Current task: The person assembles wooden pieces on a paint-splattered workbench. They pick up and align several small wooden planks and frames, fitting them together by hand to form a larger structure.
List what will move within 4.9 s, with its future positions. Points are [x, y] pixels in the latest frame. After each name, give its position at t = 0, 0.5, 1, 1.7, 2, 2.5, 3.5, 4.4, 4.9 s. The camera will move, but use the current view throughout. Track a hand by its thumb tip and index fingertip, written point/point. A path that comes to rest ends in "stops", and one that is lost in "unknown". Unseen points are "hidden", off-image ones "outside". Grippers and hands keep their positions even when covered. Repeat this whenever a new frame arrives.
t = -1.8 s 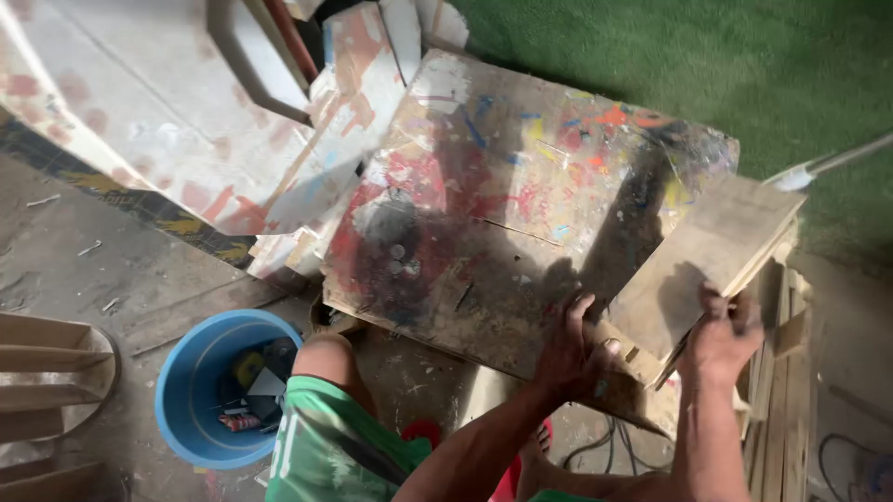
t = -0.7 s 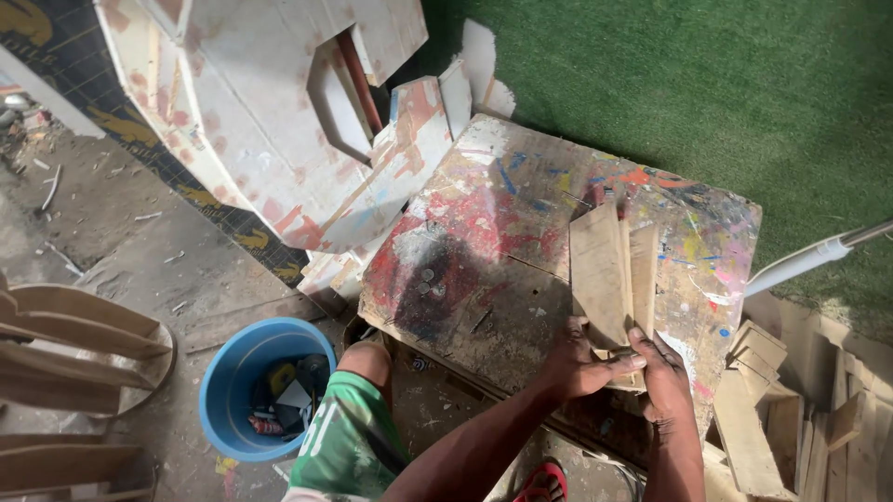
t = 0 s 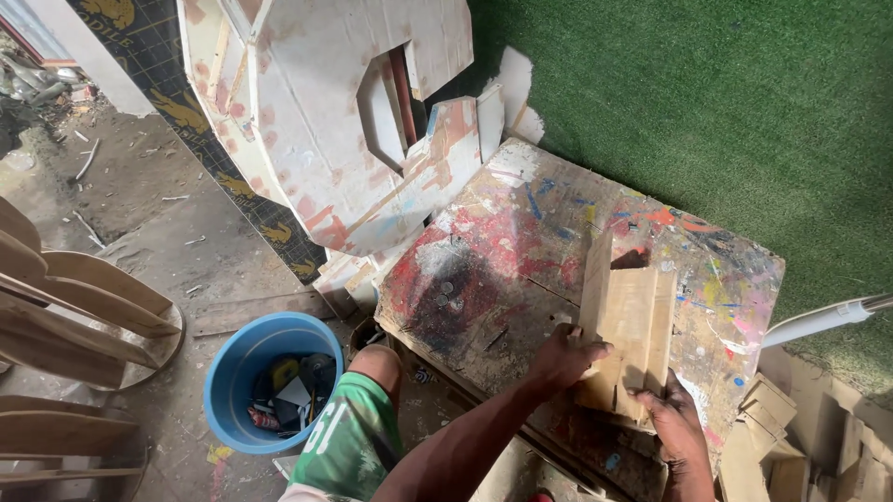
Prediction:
light wooden plank: [596, 290] [488, 205] [494, 168] [493, 173] [495, 178] [497, 183] [497, 166] [488, 170] [487, 171]
wooden plank with dark mark: [625, 335] [617, 341] [618, 337] [618, 332] [620, 331] [622, 330] [617, 321] stops
left hand: [608, 347]/[582, 332] [481, 260]/[480, 272] [471, 208]/[467, 198] [459, 228]/[457, 223] [462, 234]/[458, 234] [465, 233]/[451, 236] [469, 215]/[474, 214] [473, 215]/[473, 215] [462, 218]/[466, 216]
right hand: [633, 393]/[642, 362] [636, 390]/[664, 374] [639, 382]/[653, 372] [640, 379]/[659, 374] [641, 375]/[664, 376] [647, 372]/[666, 362] [628, 355]/[647, 387] [635, 350]/[656, 379] [632, 350]/[651, 380]

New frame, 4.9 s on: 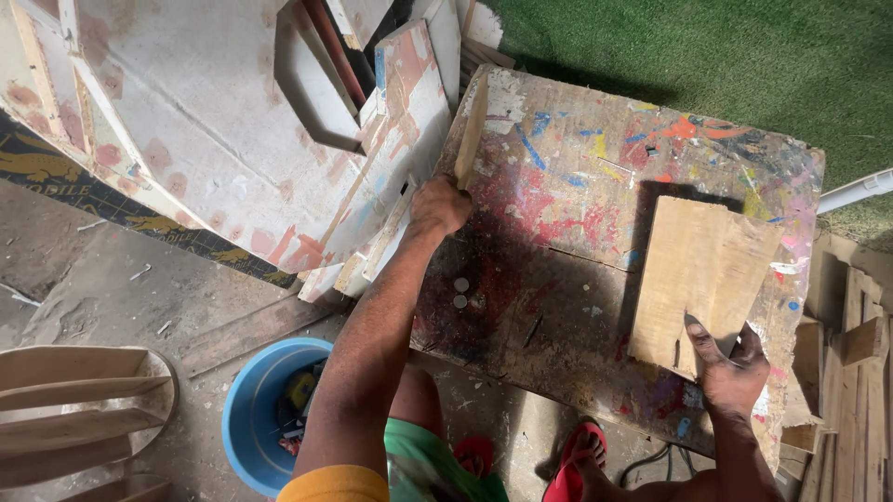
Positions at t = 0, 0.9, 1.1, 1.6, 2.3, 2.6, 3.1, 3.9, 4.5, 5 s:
left hand: [456, 204]/[457, 196] [461, 206]/[451, 213] [454, 209]/[452, 203] [456, 208]/[447, 205] [458, 195]/[438, 194] [455, 199]/[441, 194] [473, 179]/[450, 194] [451, 202]/[446, 197] stops
right hand: [696, 322]/[725, 355] [691, 330]/[727, 328] [699, 326]/[714, 336] [706, 327]/[721, 321] [706, 326]/[732, 320] [705, 324]/[722, 319] [703, 326]/[742, 326] stops

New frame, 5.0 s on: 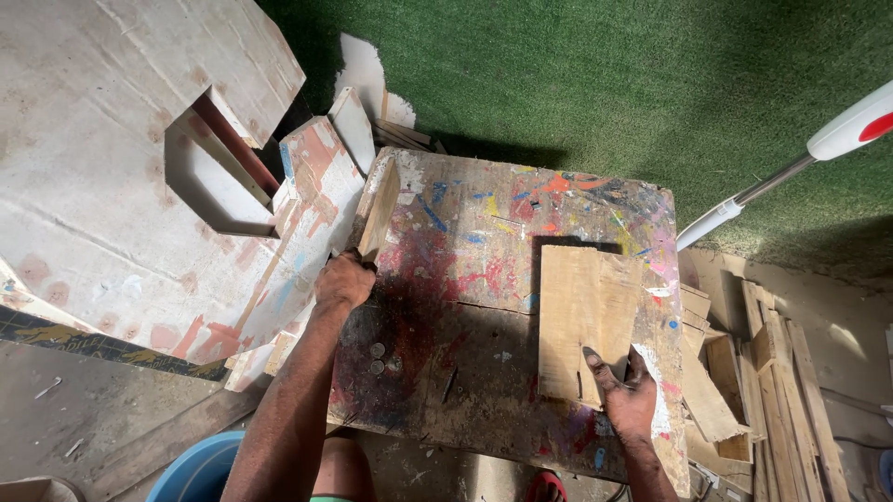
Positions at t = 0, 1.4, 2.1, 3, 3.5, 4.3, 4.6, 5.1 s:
light wooden plank: [618, 315] [616, 312] [616, 315] [728, 319] [713, 325] [764, 335] [638, 272] [612, 265]
wooden plank with dark mark: [567, 322] [565, 321] [569, 321] [668, 307] [658, 321] [661, 308] stops
right hand: [594, 358]/[630, 350] [591, 353]/[610, 368] [595, 355]/[632, 348] [685, 342]/[715, 337] [681, 351]/[716, 344] [756, 377]/[772, 363] [652, 309]/[663, 295] [594, 320]/[631, 277]

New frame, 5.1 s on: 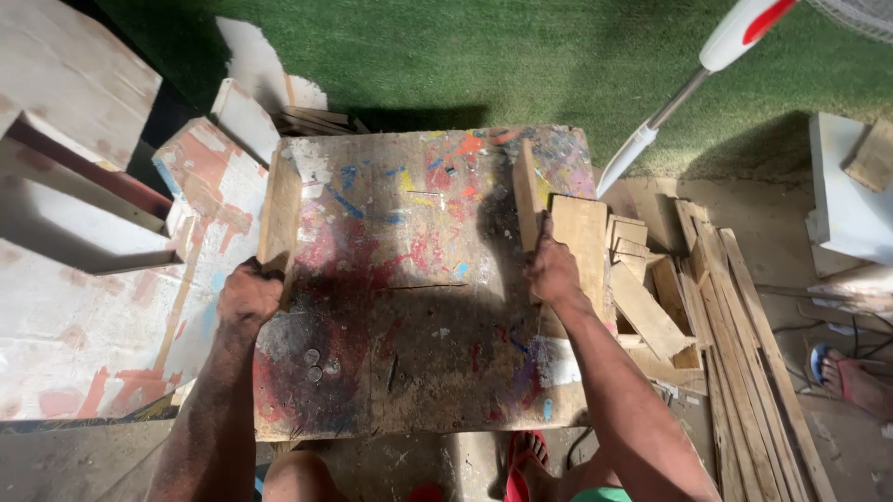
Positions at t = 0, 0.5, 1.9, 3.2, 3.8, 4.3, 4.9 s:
light wooden plank: [280, 216] [275, 209] [281, 205] [420, 121] [470, 130] [470, 128] [462, 128]
light wooden plank: [529, 216] [537, 237] [542, 244] [539, 250] [541, 249] [528, 256] [532, 252]
left hand: [268, 281]/[263, 277] [275, 277]/[271, 276] [279, 275]/[274, 279] [434, 128]/[425, 128] [488, 141]/[488, 136] [487, 139]/[491, 144] [497, 167]/[509, 155]
right hand: [521, 276]/[550, 224] [530, 311]/[551, 287] [538, 243]/[548, 237] [528, 254]/[548, 222] [531, 263]/[553, 223] [510, 269]/[530, 250] [519, 262]/[539, 236]

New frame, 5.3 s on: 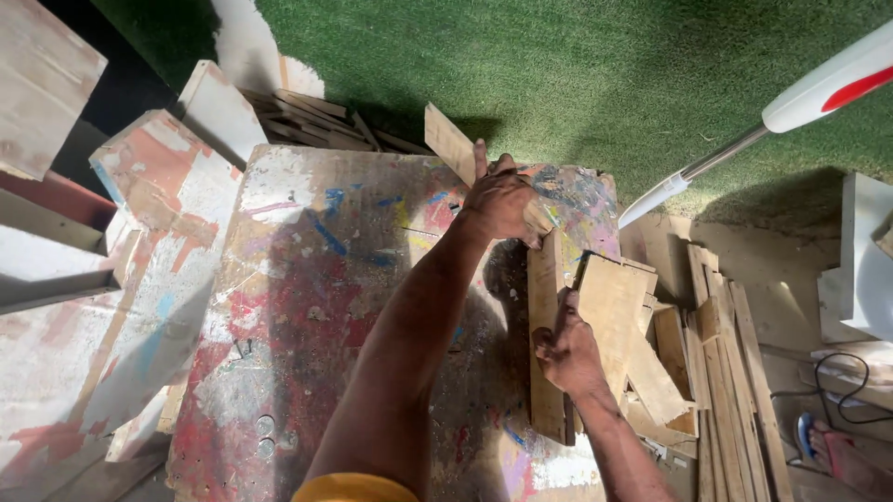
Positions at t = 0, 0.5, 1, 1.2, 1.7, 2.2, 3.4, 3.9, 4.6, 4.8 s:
light wooden plank: [481, 170] [484, 171] [496, 165] [486, 167] [479, 170] [476, 168] [442, 179] [407, 167] stops
light wooden plank: [548, 335] [551, 338] [543, 331] [540, 334] [548, 339] [545, 337] [549, 357] [547, 358] [558, 263] [546, 259]
left hand: [538, 245]/[530, 204] [536, 250]/[528, 208] [540, 243]/[534, 209] [523, 237]/[528, 210] [525, 236]/[548, 208] [539, 224]/[547, 216] [501, 193]/[506, 181] [473, 192]/[487, 170] [468, 199]/[479, 181] [470, 199]/[480, 180]
right hand: [543, 337]/[556, 320] [538, 342]/[560, 312] [522, 352]/[551, 309] [519, 351]/[548, 301] [528, 350]/[552, 321] [545, 346]/[555, 319] [535, 365]/[552, 369] [528, 375]/[565, 324] [548, 272]/[564, 231] [541, 265]/[559, 213]

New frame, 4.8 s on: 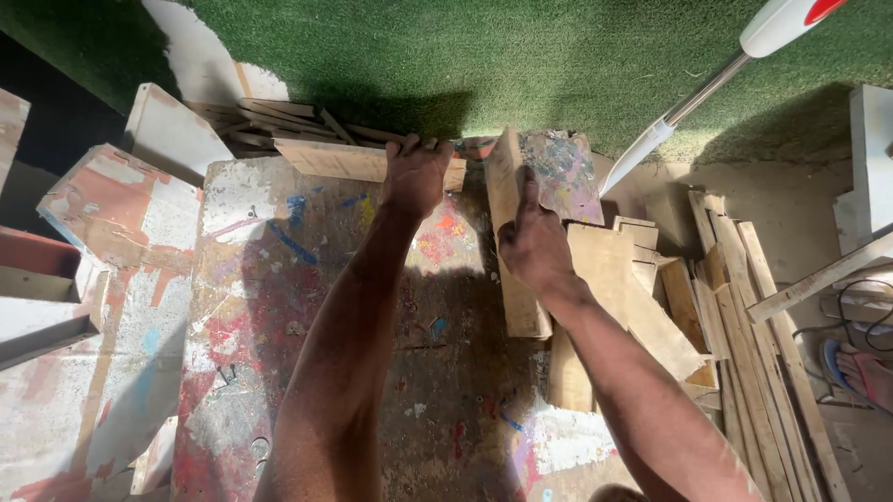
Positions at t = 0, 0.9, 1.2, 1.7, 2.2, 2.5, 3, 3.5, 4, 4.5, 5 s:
light wooden plank: [366, 163] [406, 160] stops
light wooden plank: [516, 234] [521, 259] [514, 260] [514, 258] [518, 262] stops
left hand: [437, 181]/[444, 160] [490, 163]/[491, 151] [476, 170]/[493, 145] [483, 165]/[494, 144] [486, 173]/[491, 148] stops
right hand: [512, 242]/[524, 182] [507, 254]/[519, 240] [505, 262]/[516, 206] [502, 260]/[514, 208] [502, 252]/[510, 225] [516, 257]/[522, 205] [506, 253]/[516, 221] [508, 256]/[517, 215] [503, 250]/[512, 219] [506, 252]/[523, 207] [511, 252]/[525, 208]

